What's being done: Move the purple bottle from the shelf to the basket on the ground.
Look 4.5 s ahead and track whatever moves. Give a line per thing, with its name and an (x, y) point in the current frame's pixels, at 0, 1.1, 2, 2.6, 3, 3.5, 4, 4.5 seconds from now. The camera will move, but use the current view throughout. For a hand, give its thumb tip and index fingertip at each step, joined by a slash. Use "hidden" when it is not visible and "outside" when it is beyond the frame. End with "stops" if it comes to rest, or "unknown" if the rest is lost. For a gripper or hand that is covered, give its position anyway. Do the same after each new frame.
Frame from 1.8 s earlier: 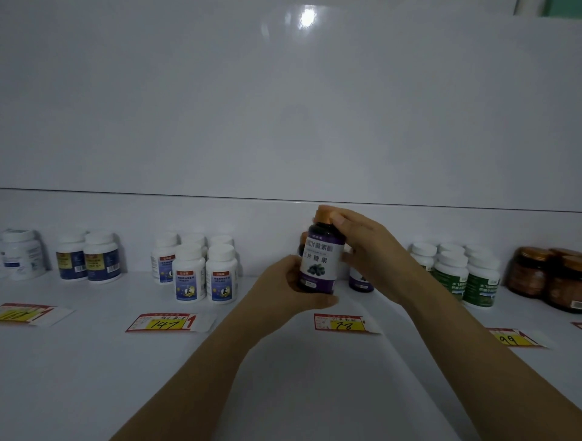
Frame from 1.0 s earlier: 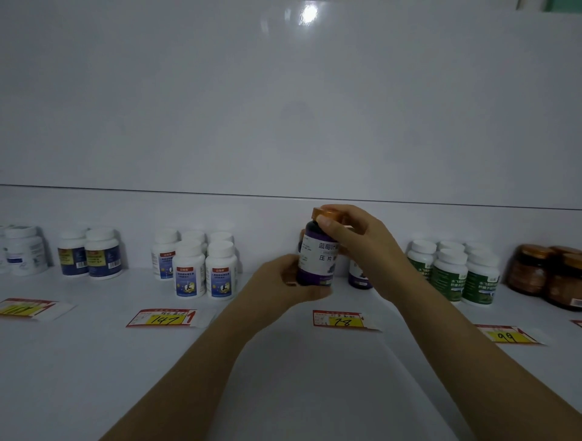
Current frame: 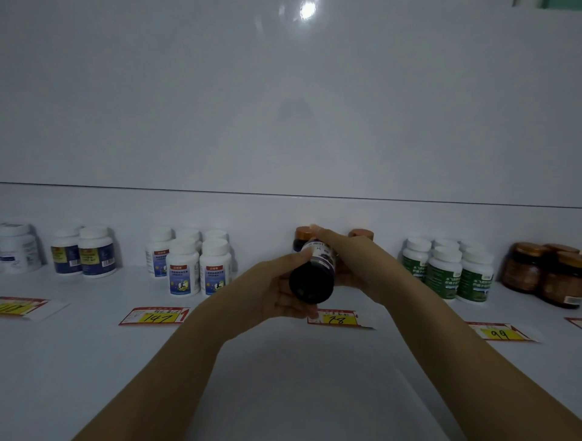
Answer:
purple bottle with orange cap: (315, 270) (307, 253) (326, 269) stops
purple bottle with orange cap: (361, 236) (361, 236) (352, 252) (292, 248) (300, 253) (308, 252) (314, 243) (315, 248)
left hand: (312, 257)/(322, 272) (290, 304)/(279, 280) (292, 303)/(278, 279) (327, 298)/(318, 267) (330, 302)/(321, 269) (333, 297)/(315, 262) (329, 282)/(317, 252) (330, 290)/(323, 258)
right hand: (308, 227)/(310, 251) (326, 233)/(328, 226) (365, 235)/(365, 223) (316, 219)/(309, 213) (316, 218)/(317, 217) (317, 217)/(316, 214) (327, 214)/(316, 209) (328, 222)/(312, 220)

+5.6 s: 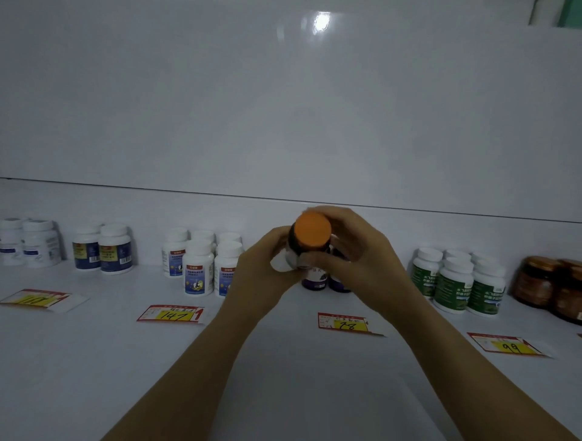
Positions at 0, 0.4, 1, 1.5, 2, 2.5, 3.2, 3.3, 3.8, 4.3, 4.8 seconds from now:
purple bottle with orange cap: (309, 241) (333, 272) (331, 256) (382, 252) (366, 265) stops
white bottle with green label: (453, 286) (453, 286) (453, 286) (453, 286) (453, 286) (453, 286) (472, 288) (470, 288) (501, 279) (530, 280) (518, 281)
left hand: (312, 268)/(304, 229) (329, 259)/(336, 281) (334, 299)/(325, 260) (310, 309)/(295, 282) (305, 308)/(290, 283) (335, 288)/(315, 256) (465, 326)/(435, 299) (467, 325)/(435, 298) (501, 306)/(482, 282) (510, 305)/(501, 286) (499, 305)/(488, 282)
right hand: (301, 256)/(307, 211) (335, 235)/(328, 252) (335, 222)/(338, 212) (368, 233)/(371, 214) (362, 249)/(369, 235) (448, 230)/(442, 211) (457, 265)/(447, 254) (456, 269)/(443, 253) (488, 240)/(462, 239) (498, 236)/(478, 245) (488, 255)/(475, 241)

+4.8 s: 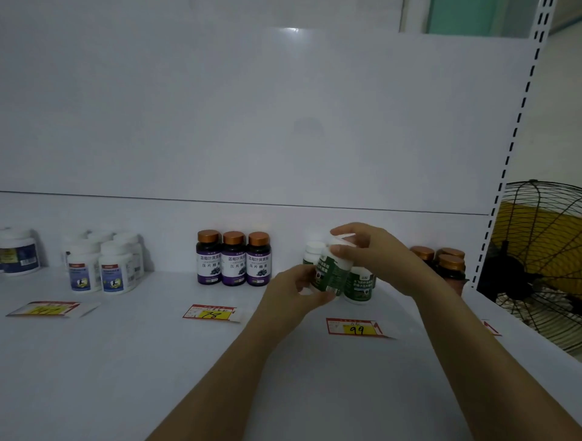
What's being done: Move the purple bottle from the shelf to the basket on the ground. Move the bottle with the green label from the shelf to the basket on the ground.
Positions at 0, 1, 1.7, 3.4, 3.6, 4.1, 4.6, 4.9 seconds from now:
white bottle with green label: (334, 266) outside hidden outside outside outside outside outside
left hand: (335, 289)/(332, 269) outside unknown
right hand: (328, 244)/(326, 231) outside unknown

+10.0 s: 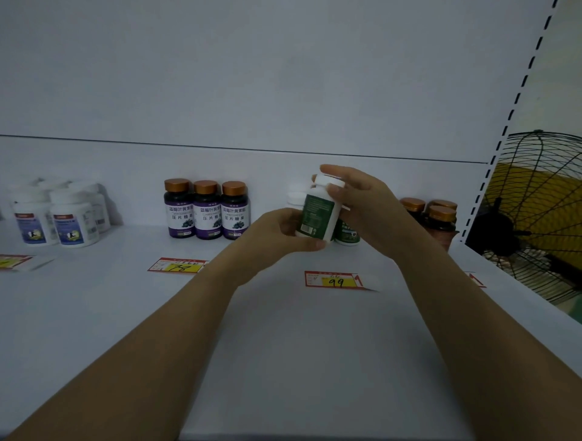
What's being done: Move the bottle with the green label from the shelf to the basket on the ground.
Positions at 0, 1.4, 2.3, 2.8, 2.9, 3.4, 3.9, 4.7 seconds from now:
white bottle with green label: (321, 208) (318, 219) (343, 227) (338, 233) stops
white bottle with green label: (296, 200) (296, 200) (296, 200) (296, 200) (296, 200) (284, 204) (300, 209) (308, 205)
left hand: (328, 241)/(322, 215) (325, 213)/(322, 221) (291, 252)/(280, 250) (295, 255)/(282, 236) (295, 256)/(282, 237) (299, 245)/(275, 222) (316, 241)/(305, 223) (322, 235)/(311, 213)
right hand: (328, 185)/(318, 168) (316, 181)/(314, 204) (342, 212)/(344, 198) (304, 185)/(304, 168) (285, 191)/(285, 176) (275, 182)/(277, 168) (302, 168)/(297, 178) (313, 176)/(306, 166)

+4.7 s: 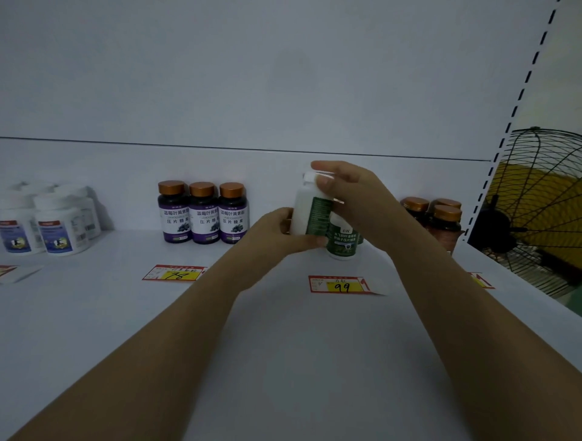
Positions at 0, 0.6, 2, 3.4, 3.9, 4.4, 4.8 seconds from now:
white bottle with green label: (312, 207) (309, 206) (278, 176) (287, 211) stops
white bottle with green label: (320, 226) (320, 226) (320, 226) (320, 226) (320, 223) (321, 176) (317, 207)
left hand: (327, 238)/(315, 214) (325, 235)/(303, 208) (296, 206)/(280, 169) (303, 260)/(285, 240) (303, 261)/(286, 239) (318, 248)/(298, 222) (341, 245)/(331, 224)
right hand: (317, 176)/(309, 165) (312, 177)/(307, 168) (279, 187)/(285, 150) (288, 192)/(295, 182) (314, 196)/(321, 189) (316, 148)/(324, 140) (320, 166)/(315, 177)

